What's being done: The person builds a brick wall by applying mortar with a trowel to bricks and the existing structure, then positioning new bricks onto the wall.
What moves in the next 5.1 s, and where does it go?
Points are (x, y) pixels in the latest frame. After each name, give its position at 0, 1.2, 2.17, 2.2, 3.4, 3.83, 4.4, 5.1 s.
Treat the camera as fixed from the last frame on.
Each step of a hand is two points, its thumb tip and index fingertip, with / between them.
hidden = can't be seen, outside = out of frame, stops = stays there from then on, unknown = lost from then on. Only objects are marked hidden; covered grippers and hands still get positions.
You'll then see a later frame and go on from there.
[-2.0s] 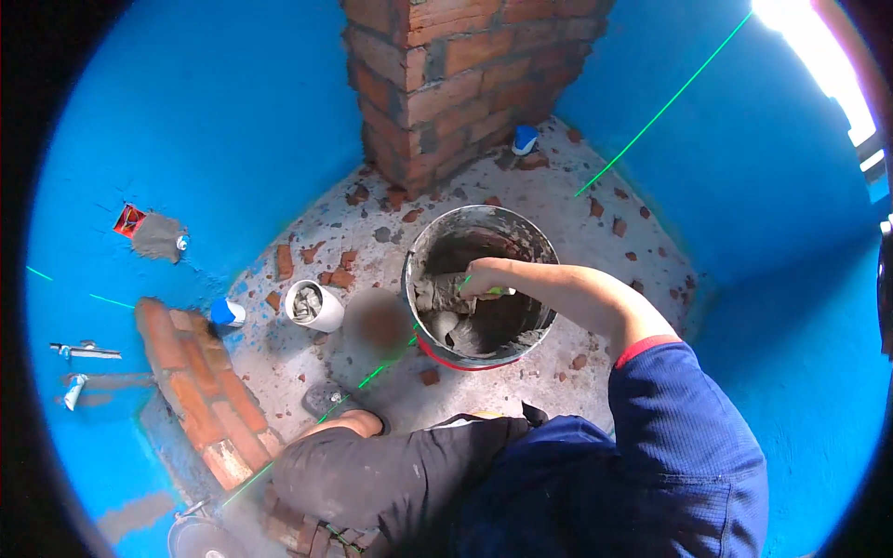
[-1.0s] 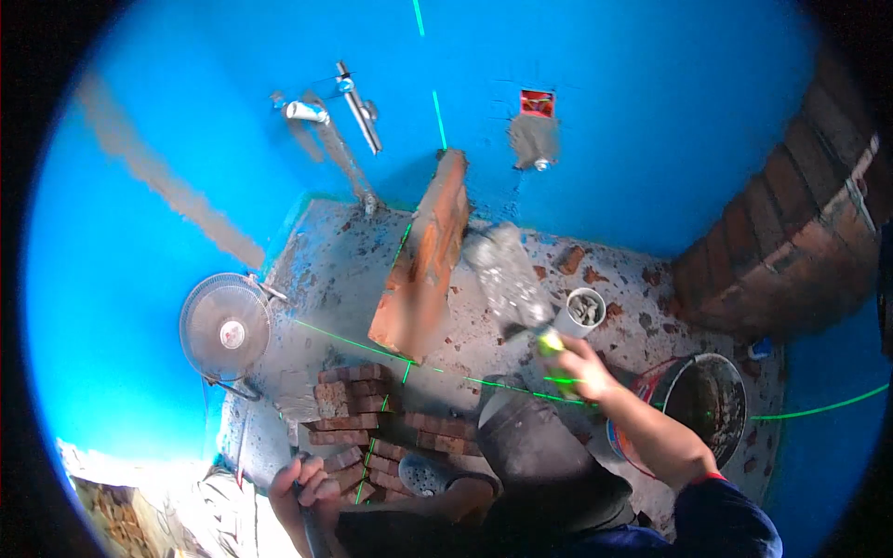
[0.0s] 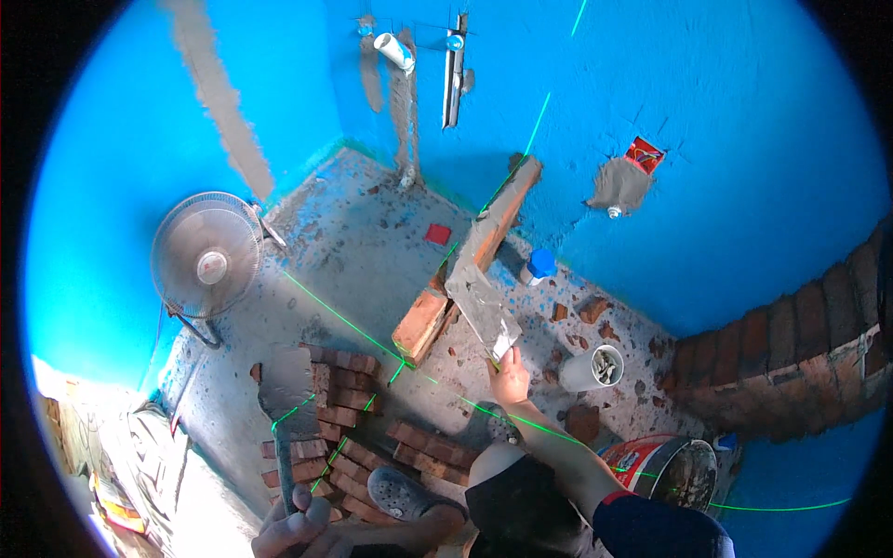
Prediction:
green-handled rectangular trowel: (486, 314) (724, 424) (656, 543) (657, 539) (678, 473) (522, 318) (466, 308) (474, 341)
long-handled metal brick trowel: (282, 432) (321, 460) hidden hidden (284, 458) (297, 506) (272, 449) (267, 450)
left hand: (290, 518)/(301, 497) (293, 509)/(293, 512) (235, 447)/(244, 419) (233, 442)/(243, 411) (267, 482)/(267, 494) (288, 513)/(294, 511) (285, 538)/(296, 520) (286, 543)/(298, 519)
right hand: (486, 363)/(504, 349) (693, 486)/(702, 471) (679, 555)/outside (679, 553)/outside (690, 526)/(688, 523) (535, 407)/(530, 394) (445, 369)/(462, 354) (462, 383)/(470, 368)

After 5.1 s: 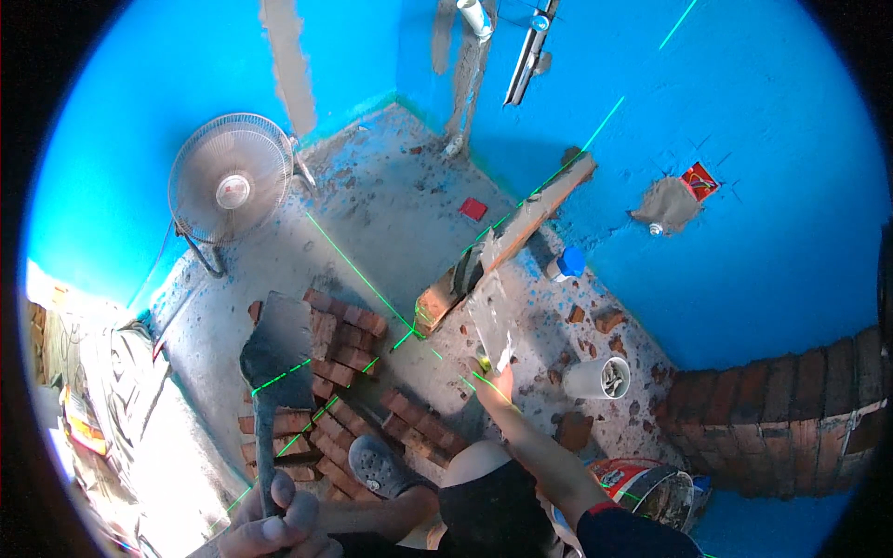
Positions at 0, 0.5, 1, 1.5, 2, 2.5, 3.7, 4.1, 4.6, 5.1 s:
green-handled rectangular trowel: (493, 324) (464, 337) (587, 201) (486, 222) (536, 196) (481, 236) (453, 351) (447, 343) (446, 371) (454, 348)
long-handled metal brick trowel: (265, 405) (269, 404) (253, 401) (256, 375) (239, 363) (240, 383) (204, 445) (241, 460) (243, 461) (260, 463)
left hand: (271, 520)/(288, 491) (274, 516)/(291, 489) (272, 516)/(282, 487) (257, 504)/(268, 476) (238, 493)/(245, 466) (246, 511)/(256, 480) (229, 522)/(237, 498) (263, 521)/(264, 498) (262, 496)/(261, 493) (283, 471)/(278, 483)
right hand: (471, 364)/(481, 350) (461, 373)/(465, 361) (628, 282)/(643, 258) (517, 197)/(552, 206) (556, 158)/(577, 163) (523, 179)/(556, 199) (493, 405)/(514, 380) (475, 405)/(497, 374) (472, 425)/(493, 391) (451, 374)/(458, 376)

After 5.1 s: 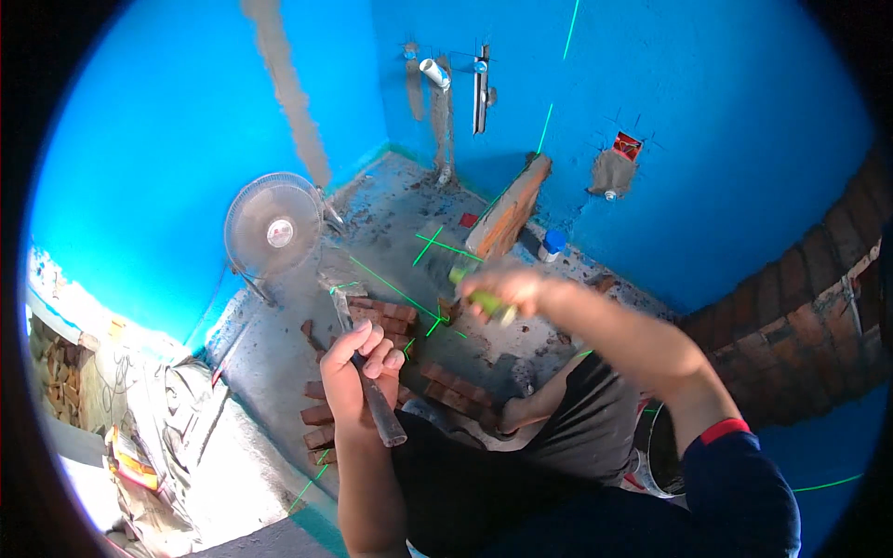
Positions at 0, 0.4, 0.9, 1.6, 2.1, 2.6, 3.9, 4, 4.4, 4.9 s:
green-handled rectangular trowel: (453, 265) (427, 309) (416, 316) (713, 421) (653, 458) stops
long-handled metal brick trowel: (346, 324) (327, 332) (326, 321) (326, 304) (284, 324) (522, 235) (617, 233) (582, 233) (552, 225) (609, 249)
red brick piece: (362, 326) (362, 326) (362, 326) (362, 326) (362, 326) (362, 326) (378, 319) (383, 318) (493, 294) (526, 294)
left hand: (360, 325)/(355, 340) (333, 355)/(330, 365) unknown
right hand: (457, 290)/(463, 296) (398, 348)/(431, 330) (397, 355)/(426, 337) (718, 456)/(723, 440) (674, 383)/(672, 367) (506, 333)/(509, 348) (579, 278)/(574, 299) (546, 289)/(544, 302) (514, 322)/(521, 295) (600, 284)/(588, 308)

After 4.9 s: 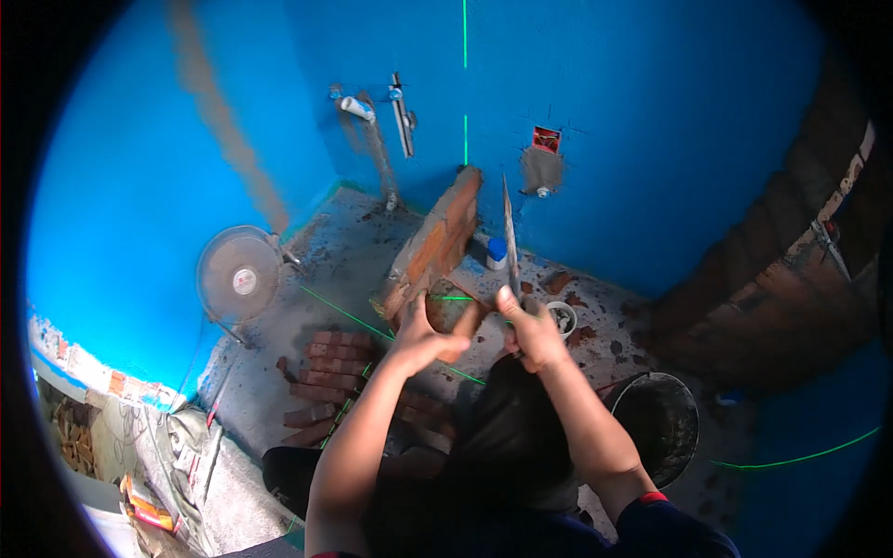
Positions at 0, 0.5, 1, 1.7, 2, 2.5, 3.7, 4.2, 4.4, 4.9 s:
long-handled metal brick trowel: (512, 251) (514, 328) (586, 322) (518, 304) (514, 307) (506, 347) (500, 340) (514, 336) (501, 320) (515, 352)
red brick piece: (449, 308) (470, 323) (463, 337) (489, 333) (485, 346) (473, 345) (458, 368) (462, 355) (468, 331) (458, 331)
left hand: (460, 342)/(418, 291) (470, 330)/(472, 335) (462, 344)/(459, 349) (479, 368)/(476, 316) (482, 367)/(473, 326) (476, 349)/(469, 344) (453, 369)/(453, 375) (465, 360)/(462, 351) (462, 346)/(457, 328) (455, 345)/(450, 325)
right hand: (503, 289)/(505, 314) (538, 378)/(545, 391) (546, 366)/(543, 377) (505, 351)/(508, 362) (493, 361)/(499, 370) (532, 389)/(537, 402) (517, 387)/(522, 399) (534, 383)/(537, 395) (528, 371)/(535, 381) (532, 400)/(533, 403)

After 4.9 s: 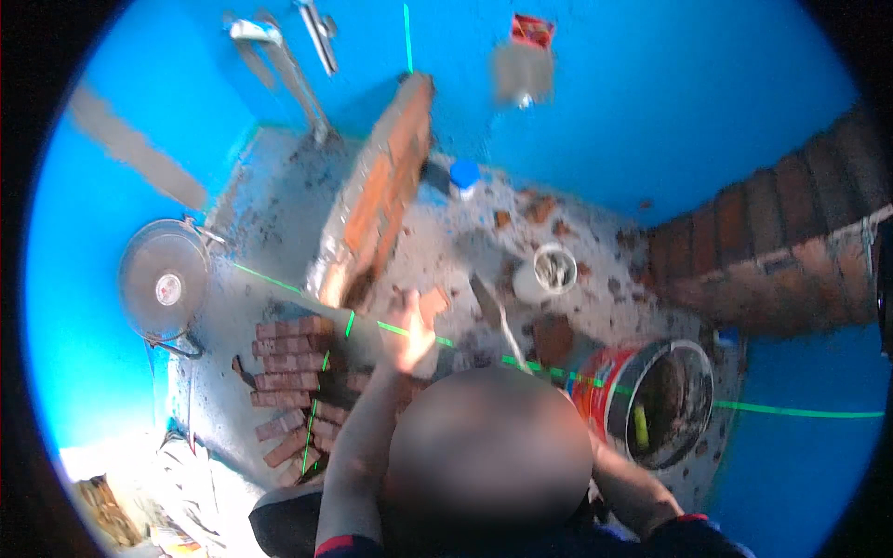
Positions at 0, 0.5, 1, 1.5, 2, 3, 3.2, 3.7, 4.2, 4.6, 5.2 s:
long-handled metal brick trowel: (502, 321) (479, 319) (488, 329) (546, 322) (682, 401) (663, 409) (688, 436) (678, 442) (694, 445) (663, 448) (637, 460)
red brick piece: (427, 310) (447, 331) (445, 328) (447, 319) (428, 304) (596, 365) (635, 401) (642, 420) (680, 402) (685, 392) (660, 365)
left hand: (426, 318)/(415, 297) (441, 321)/(437, 317) (439, 325)/(434, 311) (428, 334)/(431, 298) (426, 322)/(424, 277) (573, 392)/(592, 322) (613, 413)/(646, 358) (628, 419)/(656, 386) (667, 416)/(689, 379) (678, 407)/(680, 369) (647, 388)/(644, 342)
right hand: (531, 385)/(531, 382) (514, 372)/(523, 371) (518, 377)/(527, 378) (566, 389)/(561, 412) (696, 429)/(695, 437) (687, 438)/(677, 459) (702, 478)/(687, 495) (683, 502)/(693, 495) (675, 506)/(683, 497) (643, 503)/(662, 490) (628, 518)/(636, 507)

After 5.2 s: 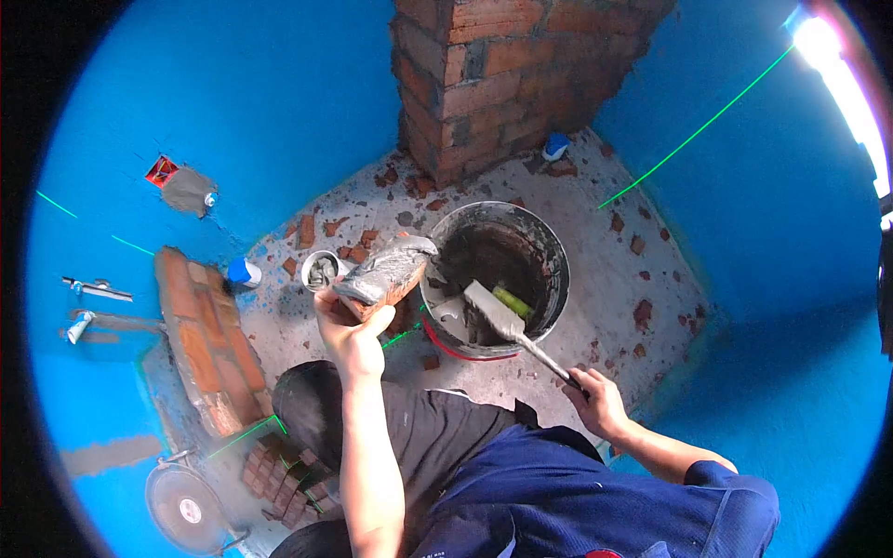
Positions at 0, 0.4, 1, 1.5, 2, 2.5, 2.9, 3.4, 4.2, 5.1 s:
long-handled metal brick trowel: (520, 339) (576, 381) (530, 339) (501, 333) (485, 277) (304, 276) (147, 278) (228, 270) (268, 263) (265, 269)
red brick piece: (382, 282) (389, 287) (389, 291) (388, 326) (223, 326) (186, 376) (136, 369) (142, 281) hidden (151, 250)
left hand: (388, 309)/(345, 284) (390, 318)/(348, 283) (391, 321)/(353, 293) (400, 339)/(385, 305) (229, 345)/(208, 330) (189, 377)/(172, 380) (137, 375)/(127, 377) (140, 276)/(133, 283) (156, 255)/(142, 265) (154, 253)/(144, 260)
right hand: (568, 392)/(569, 375) (621, 421)/(626, 418) (577, 390)/(582, 386) (580, 370)/(578, 360) (545, 356)/(540, 354) (351, 314)/(338, 314) (212, 422)/(228, 469) (245, 347)/(247, 345) (281, 353)/(285, 350) (279, 349)/(281, 355)

